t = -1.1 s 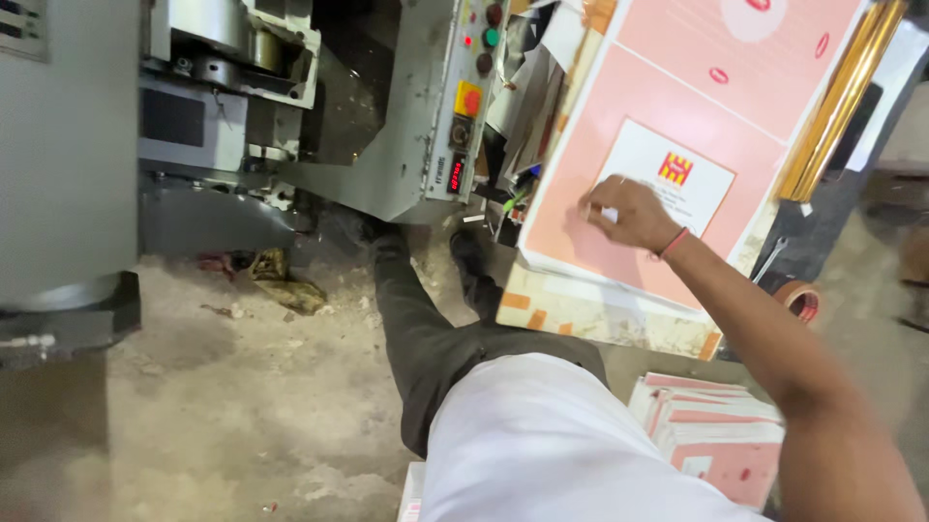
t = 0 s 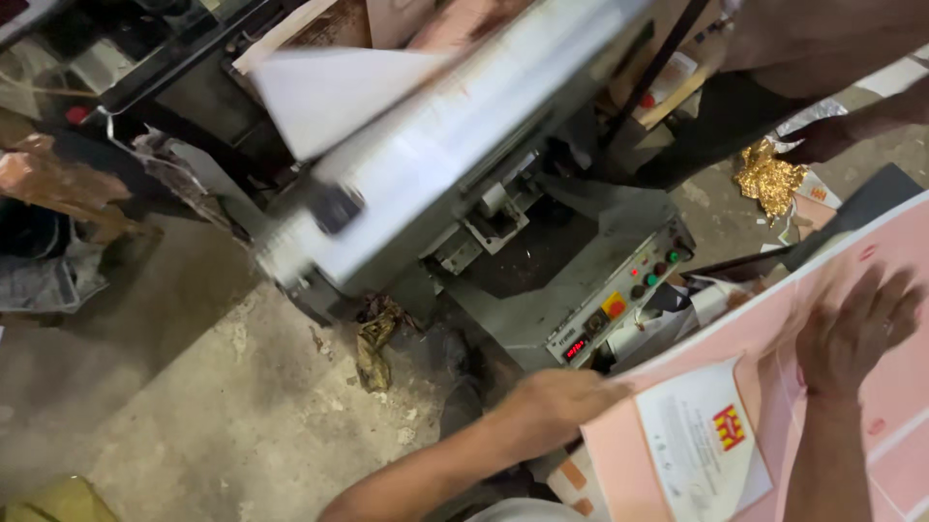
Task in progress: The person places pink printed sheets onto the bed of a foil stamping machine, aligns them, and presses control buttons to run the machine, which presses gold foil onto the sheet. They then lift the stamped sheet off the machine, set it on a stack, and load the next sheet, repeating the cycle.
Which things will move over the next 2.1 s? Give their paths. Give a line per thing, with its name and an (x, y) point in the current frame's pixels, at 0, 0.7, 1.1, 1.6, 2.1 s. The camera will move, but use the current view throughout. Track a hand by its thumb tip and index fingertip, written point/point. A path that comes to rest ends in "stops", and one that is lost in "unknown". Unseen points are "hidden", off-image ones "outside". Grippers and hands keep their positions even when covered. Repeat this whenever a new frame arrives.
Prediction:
pink printed sheet: (835, 428) (560, 263) (491, 209) hidden hidden
left hand: (590, 406)/(617, 389) (364, 339)/(370, 309) (304, 279)/(296, 264) (325, 296)/(353, 283) (575, 383)/(579, 340)
right hand: (821, 295)/(875, 262) (519, 197)/(530, 167) (649, 211)/(665, 202) (665, 453)/(665, 445) (619, 352)/(622, 353)

